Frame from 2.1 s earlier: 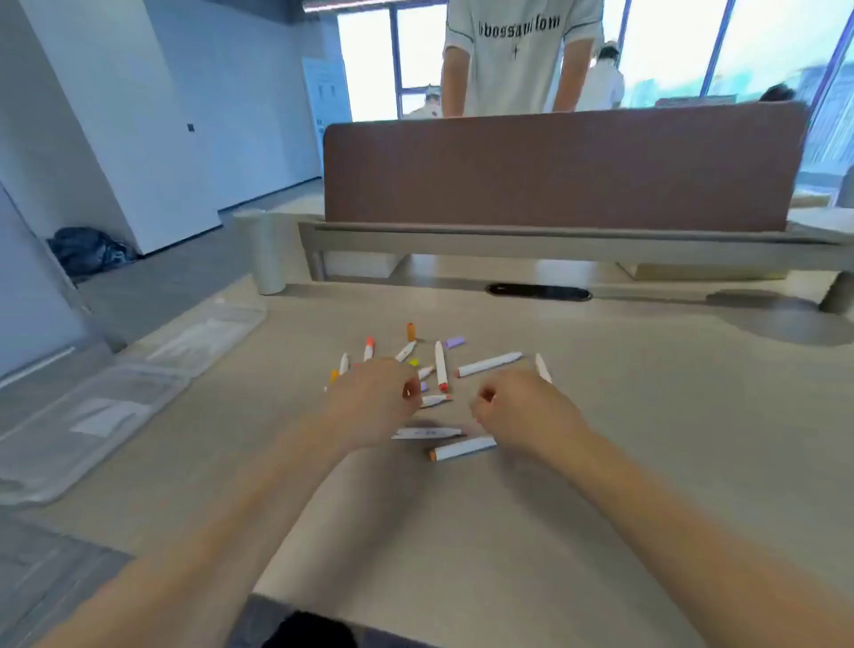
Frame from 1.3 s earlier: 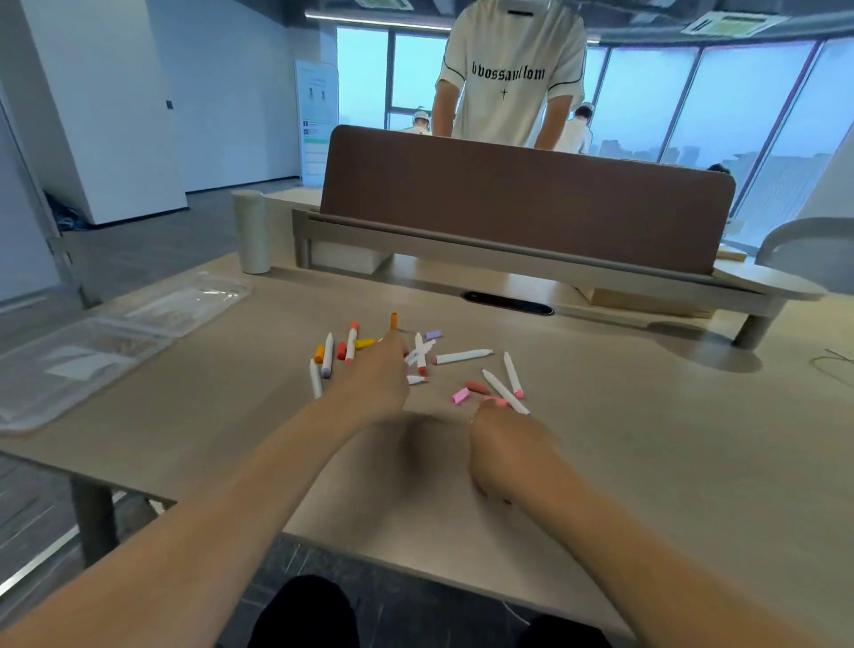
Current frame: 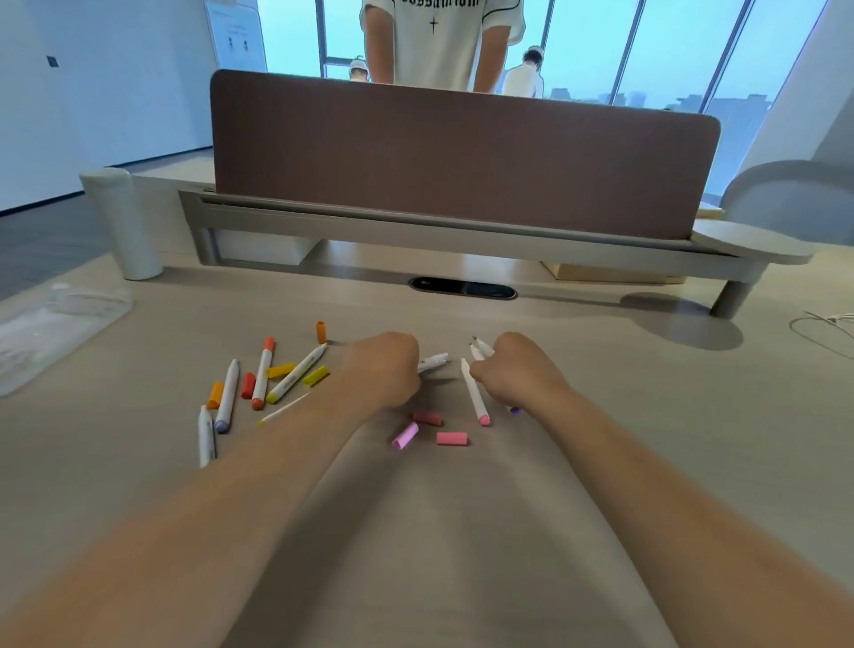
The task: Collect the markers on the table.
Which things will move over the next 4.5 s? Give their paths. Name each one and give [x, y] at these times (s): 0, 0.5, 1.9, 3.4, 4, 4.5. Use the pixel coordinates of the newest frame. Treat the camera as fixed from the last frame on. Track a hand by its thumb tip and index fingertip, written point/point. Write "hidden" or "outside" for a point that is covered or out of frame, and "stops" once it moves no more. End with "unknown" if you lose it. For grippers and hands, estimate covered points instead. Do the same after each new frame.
bunch of white markers: [431, 362] [374, 319] [293, 364] [209, 359] [200, 383] [188, 406]
bunch of white markers: [482, 351] [470, 357] [370, 335] [311, 349] [288, 351] [280, 353]
left hand: [409, 368]/[405, 365] [368, 333]/[357, 334] [273, 379]/[268, 373] [207, 385]/[190, 405] [185, 435]/[173, 442] [158, 448]/[160, 451]
right hand: [480, 364]/[496, 375] [475, 369]/[484, 372] [362, 353]/[380, 357] [322, 382]/[327, 386] [300, 392]/[303, 385] [287, 383]/[295, 370]

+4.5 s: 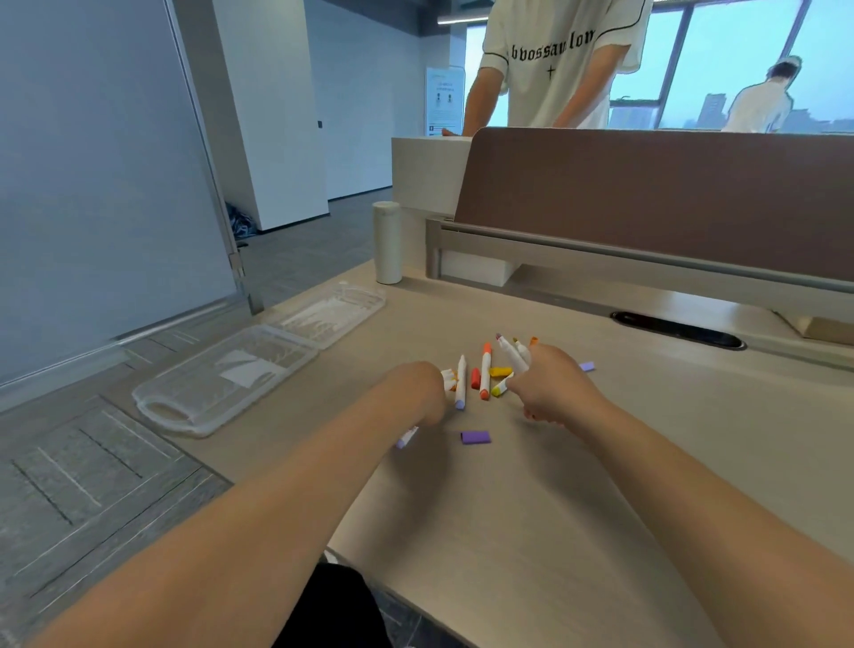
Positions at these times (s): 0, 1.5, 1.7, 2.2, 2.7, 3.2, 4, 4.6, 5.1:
bunch of white markers: [446, 382] [445, 343] [454, 346] [478, 360] [470, 330] [468, 323] [567, 328] [794, 412] [822, 478]
bunch of white markers: [515, 355] [480, 343] [488, 336] [529, 335] [526, 327] [505, 346] [625, 357] outside outside
left hand: [425, 408]/[420, 412] [439, 371]/[432, 375] [445, 378]/[443, 384] [462, 388]/[462, 361] [468, 358]/[457, 363] [466, 347]/[459, 352] [581, 366]/[570, 348] [795, 454]/[784, 434] [846, 455]/[845, 472]
right hand: [515, 382]/[523, 373] [487, 367]/[484, 383] [500, 364]/[491, 375] [536, 363]/[536, 374] [533, 353]/[535, 360] [512, 361]/[518, 368] [621, 373]/[629, 396] outside outside

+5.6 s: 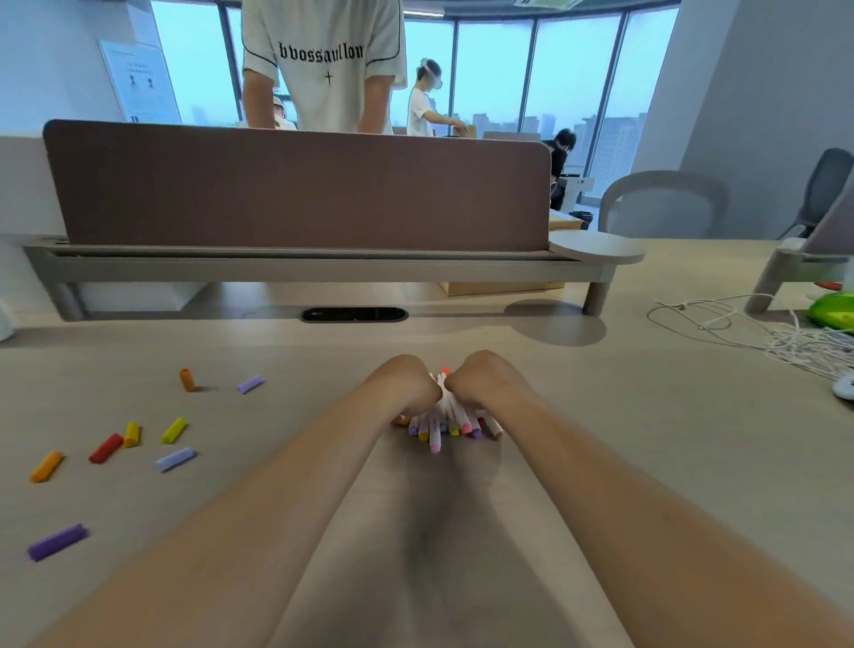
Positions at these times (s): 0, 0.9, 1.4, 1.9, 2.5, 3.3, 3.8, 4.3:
purple marker cap: [57, 541] [57, 541] [57, 541] [57, 541] [57, 541] [57, 541] [79, 516] hidden
lime marker cap: [173, 430] [173, 430] [173, 430] hidden hidden hidden hidden [156, 433]
light pink marker cap: [270, 475] [270, 475] [250, 456] [231, 437] hidden hidden hidden hidden
left hand: [427, 388]/[418, 401] [300, 410]/[310, 423] [285, 470]/[251, 478] [211, 440]/[225, 428] [191, 450]/[170, 452] [36, 483]/[63, 488] [87, 522]/[79, 510] [65, 442]/[91, 442]
right hand: [458, 379]/[463, 402] [373, 399]/[378, 417] [291, 476]/[323, 472] [287, 447]/[281, 440] [241, 454]/[246, 454] [160, 446]/[150, 463] [163, 433]/[162, 439] [159, 432]/[189, 425]

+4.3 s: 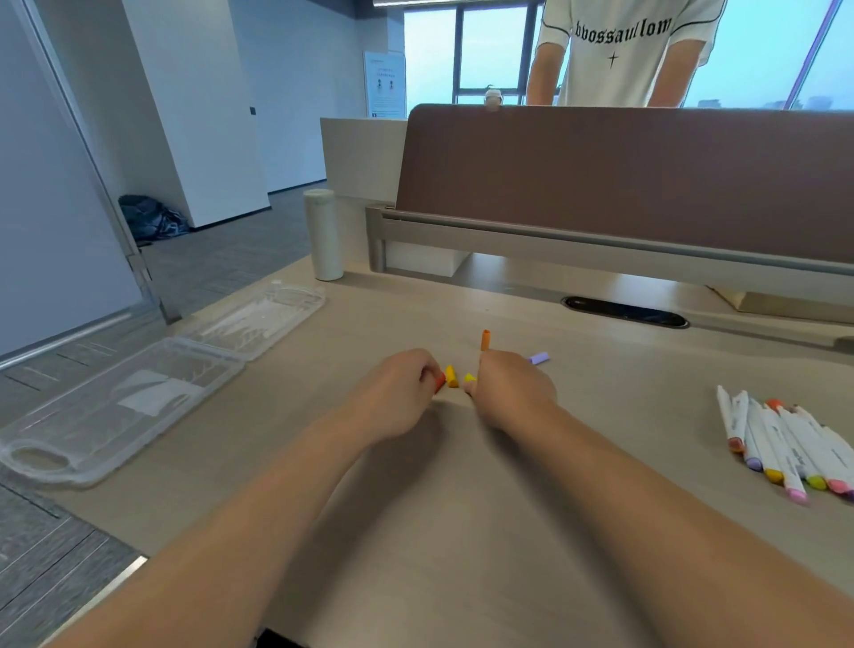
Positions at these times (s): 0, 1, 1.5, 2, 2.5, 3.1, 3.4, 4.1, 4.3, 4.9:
dark orange marker cap: [486, 339] [486, 339] [486, 339] [486, 339] [486, 339] [501, 344] [510, 347] hidden hidden hidden
left hand: [427, 369]/[437, 375] [425, 367]/[431, 352] [395, 366]/[389, 362] [407, 368]/[408, 360] [467, 335]/[465, 316] [490, 339]/[483, 344] [513, 347]/[507, 355] [788, 515]/[772, 525] [797, 514]/[769, 504] [841, 577]/[800, 492]
right hand: [473, 381]/[490, 382] [462, 367]/[442, 362] [449, 378]/[448, 368] [468, 368]/[470, 372] [524, 341]/[514, 337] [544, 353]/[543, 354] [552, 361]/[556, 362] outside outside outside

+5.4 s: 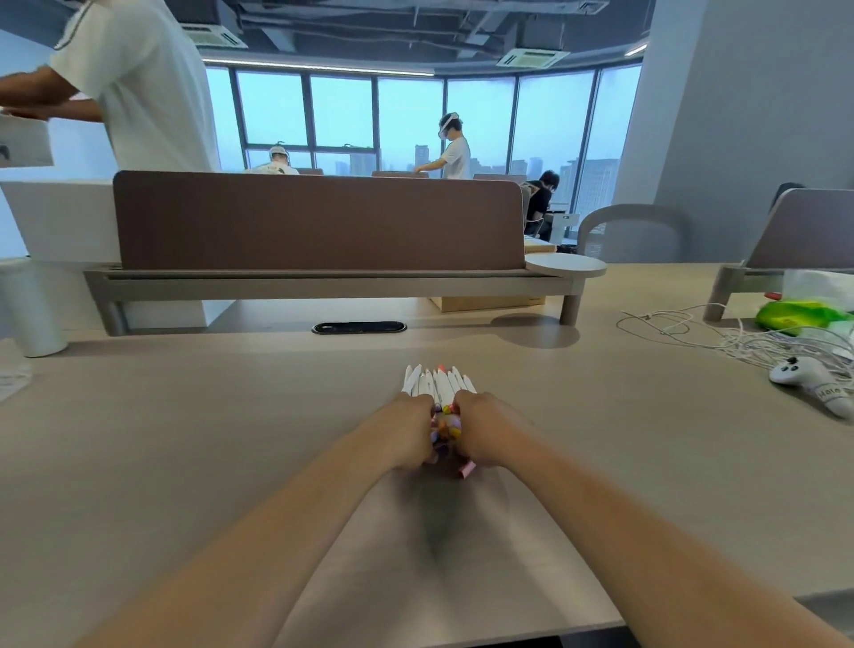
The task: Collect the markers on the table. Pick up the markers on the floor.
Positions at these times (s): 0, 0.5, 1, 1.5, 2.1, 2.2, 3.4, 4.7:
left hand: [437, 452]/[428, 413] [423, 419]/[415, 415] [354, 369]/[354, 380] [159, 523]/[162, 548] unknown
right hand: [464, 437]/[464, 416] [458, 426]/[464, 423] [374, 383]/[379, 389] [174, 509]/[192, 512] unknown

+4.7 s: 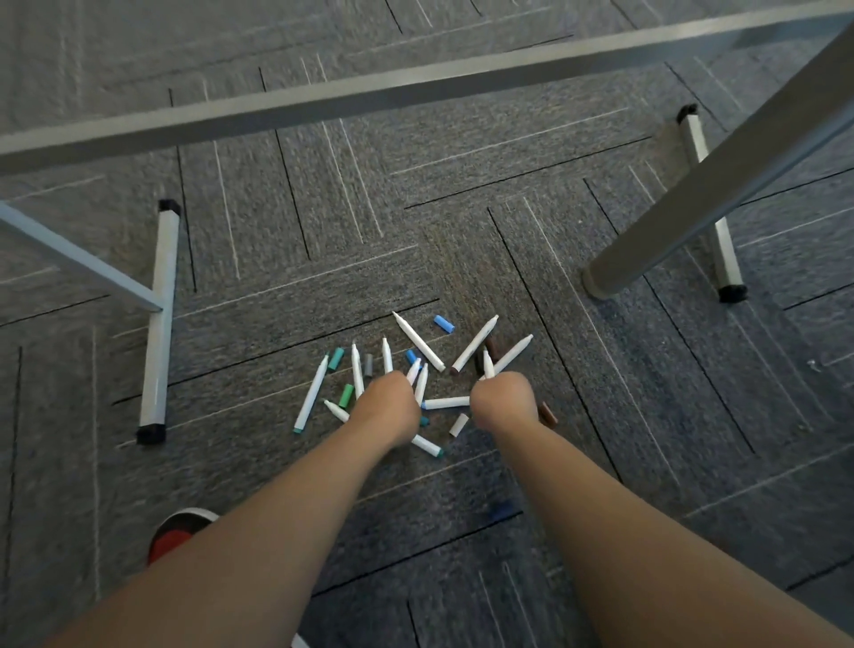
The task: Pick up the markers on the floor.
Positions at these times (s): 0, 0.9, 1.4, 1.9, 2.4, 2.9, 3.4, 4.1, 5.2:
bunch of white markers with cool-colored ends: [414, 375] [411, 359] [423, 326] [430, 323] [424, 308] [410, 310] [389, 327] [341, 419] [331, 404]
bunch of white markers with cool-colored ends: [488, 366] [488, 389] [523, 339] [523, 329] [482, 322] [462, 316] [457, 325] [414, 403] [395, 411]
left hand: [403, 405]/[399, 401] [410, 372]/[404, 389] [429, 343]/[418, 352] [425, 347]/[422, 349] [427, 324]/[422, 336] [414, 326]/[412, 336] [399, 341]/[389, 351] [353, 438]/[346, 444] [349, 422]/[347, 429]
right hand: [483, 388]/[480, 394] [477, 385]/[479, 393] [505, 354]/[507, 361] [499, 344]/[501, 359] [473, 336]/[482, 343] [476, 339]/[475, 339] [445, 339]/[451, 358] [414, 428]/[425, 422] [393, 428]/[404, 428]

